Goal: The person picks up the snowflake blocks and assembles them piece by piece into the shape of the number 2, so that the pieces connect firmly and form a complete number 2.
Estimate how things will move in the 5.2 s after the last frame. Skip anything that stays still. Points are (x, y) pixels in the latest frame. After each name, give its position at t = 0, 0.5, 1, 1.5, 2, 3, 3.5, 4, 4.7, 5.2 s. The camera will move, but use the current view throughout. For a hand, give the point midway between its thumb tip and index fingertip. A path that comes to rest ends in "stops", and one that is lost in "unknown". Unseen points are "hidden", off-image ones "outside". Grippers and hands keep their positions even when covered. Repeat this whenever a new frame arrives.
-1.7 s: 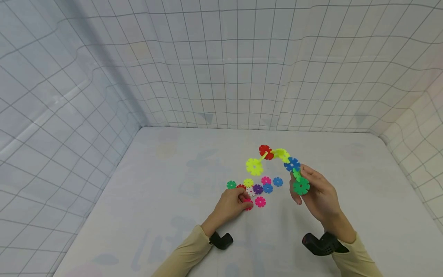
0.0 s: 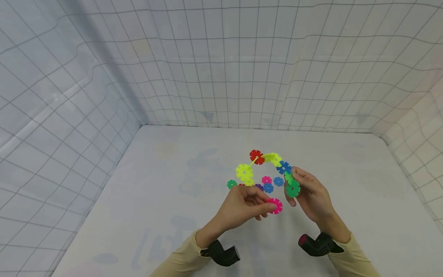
multicolored snowflake block chain: (275, 159) (271, 161) (268, 162) (273, 156) (277, 158) (287, 153) (281, 156) (282, 158) (278, 158) (280, 154)
pink snowflake block: (274, 206) (274, 205) (274, 203) (272, 198) (271, 199) (274, 204) (272, 201) (270, 200) (270, 197) (278, 200)
left hand: (265, 207) (265, 206) (264, 205) (262, 198) (261, 199) (264, 204) (262, 202) (259, 201) (260, 198) (266, 203)
right hand: (285, 179) (280, 180) (275, 180) (276, 180) (276, 185) (284, 179) (278, 183) (276, 187) (275, 185) (277, 172)

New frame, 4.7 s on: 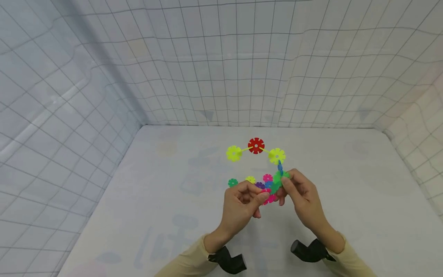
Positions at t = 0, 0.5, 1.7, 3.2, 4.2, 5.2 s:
multicolored snowflake block chain: (277, 156) (278, 152) (269, 153) (276, 136) (279, 134) (275, 139)
pink snowflake block: (269, 196) (277, 199) (270, 192) (280, 175) (282, 170) (272, 175)
purple snowflake block: hidden hidden hidden (243, 194) (254, 188) (265, 183)
left hand: (259, 197) (264, 202) (261, 193) (238, 195) (245, 189) (255, 188)
right hand: (274, 184) (275, 171) (272, 179) (277, 177) (278, 173) (267, 178)

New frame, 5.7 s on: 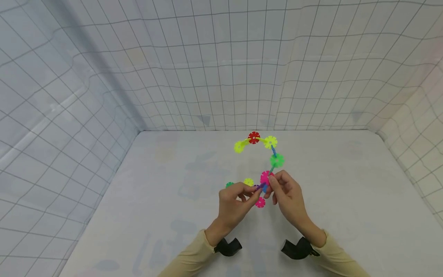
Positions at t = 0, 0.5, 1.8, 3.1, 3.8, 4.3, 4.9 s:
multicolored snowflake block chain: (271, 142) (273, 144) (273, 145) (275, 137) (283, 133) stops
pink snowflake block: (267, 178) (267, 180) (265, 181) (273, 172) (282, 170) stops
purple snowflake block: (260, 186) (263, 190) (262, 190) (271, 182) (280, 183) stops
pink snowflake block: (260, 202) (260, 202) (260, 202) (260, 202) (260, 204) (265, 198) (270, 200)
left hand: (252, 192) (255, 195) (255, 195) (252, 204) (253, 204) (257, 199) (261, 199)
right hand: (262, 182) (263, 187) (263, 188) (269, 178) (277, 177) stops

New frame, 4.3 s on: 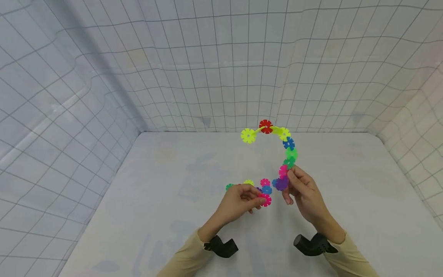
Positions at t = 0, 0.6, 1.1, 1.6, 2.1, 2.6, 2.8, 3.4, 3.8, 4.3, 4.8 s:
multicolored snowflake block chain: (284, 134) (283, 135) (279, 137) (279, 140) (283, 145) (280, 144) (280, 143) (267, 139) (277, 132) (283, 128) (281, 129)
pink snowflake block: (283, 172) (280, 173) (277, 176) (273, 179) (274, 182) (273, 182) (272, 181) (267, 175) (275, 166) (282, 161) (281, 162)
purple snowflake block: (281, 184) (278, 184) (275, 187) (269, 188) (268, 192) (268, 191) (267, 190) (263, 184) (271, 174) (277, 170) (277, 171)
pink snowflake block: (265, 200) (270, 202) (270, 202) (267, 201) (265, 203) (266, 202) (265, 200) (259, 194) (267, 184) (275, 180) (274, 181)
left hand: (257, 200) (261, 200) (260, 201) (257, 198) (254, 199) (255, 198) (253, 196) (249, 190) (237, 178) (227, 185) (224, 189)
right hand: (277, 176) (277, 179) (275, 183) (270, 186) (269, 191) (269, 190) (269, 189) (254, 197) (262, 188) (269, 183) (270, 184)

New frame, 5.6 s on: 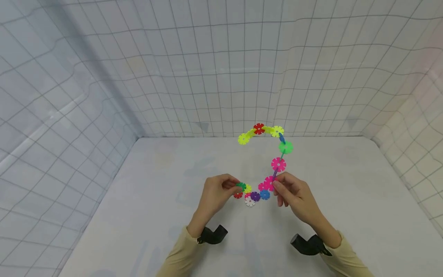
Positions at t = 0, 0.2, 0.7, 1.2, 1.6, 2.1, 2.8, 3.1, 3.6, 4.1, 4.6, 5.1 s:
multicolored snowflake block chain: (277, 132) (277, 132) (280, 133) (283, 133) (286, 132) (292, 134) (295, 134) (295, 135) (297, 137) (309, 137) (308, 138) (313, 136)
pink snowflake block: (278, 165) (278, 165) (279, 165) (280, 165) (281, 165) (282, 167) (284, 169) (284, 170) (284, 172) (292, 169) (292, 169) (296, 166)
purple snowflake block: (275, 174) (275, 174) (275, 175) (276, 174) (276, 174) (275, 176) (277, 178) (277, 179) (277, 180) (284, 176) (283, 176) (288, 173)
pink snowflake block: (270, 183) (271, 183) (270, 183) (270, 183) (269, 182) (268, 183) (269, 186) (270, 186) (270, 187) (276, 183) (275, 183) (279, 179)
green snowflake block: (241, 186) (247, 182) (256, 186) (260, 189) (260, 190) (262, 192) (263, 193) (263, 194) (263, 194) (265, 191) (260, 188) (255, 186)
left hand: (233, 187) (239, 185) (246, 191) (251, 194) (252, 194) (253, 197) (255, 197) (255, 198) (254, 198) (255, 196) (252, 189) (246, 186)
right hand: (268, 187) (267, 187) (267, 186) (266, 187) (265, 187) (264, 188) (265, 193) (265, 194) (265, 196) (270, 193) (270, 191) (274, 188)

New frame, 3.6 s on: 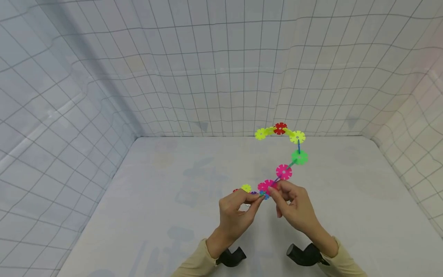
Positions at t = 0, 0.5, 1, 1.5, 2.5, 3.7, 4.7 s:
multicolored snowflake block chain: (297, 137) (309, 138) (308, 138) (313, 137) (308, 137) (304, 139) (300, 139)
pink snowflake block: (284, 172) (291, 170) (292, 169) (296, 166) (293, 167) (288, 169) (284, 172)
purple snowflake block: (277, 180) (284, 176) (283, 177) (288, 173) (284, 174) (281, 176) (276, 180)
pink snowflake block: (269, 187) (275, 183) (275, 184) (279, 179) (276, 181) (272, 183) (268, 187)
green snowflake block: (262, 195) (264, 192) (260, 189) (255, 187) (236, 202) hidden hidden
red snowflake block: (236, 191) hidden hidden hidden (237, 193) (263, 192) (262, 194)
left hand: (254, 198) (255, 197) (251, 189) (245, 186) (231, 193) (254, 195) (255, 197)
right hand: (264, 196) (269, 193) (270, 192) (274, 189) (272, 189) (266, 191) (265, 195)

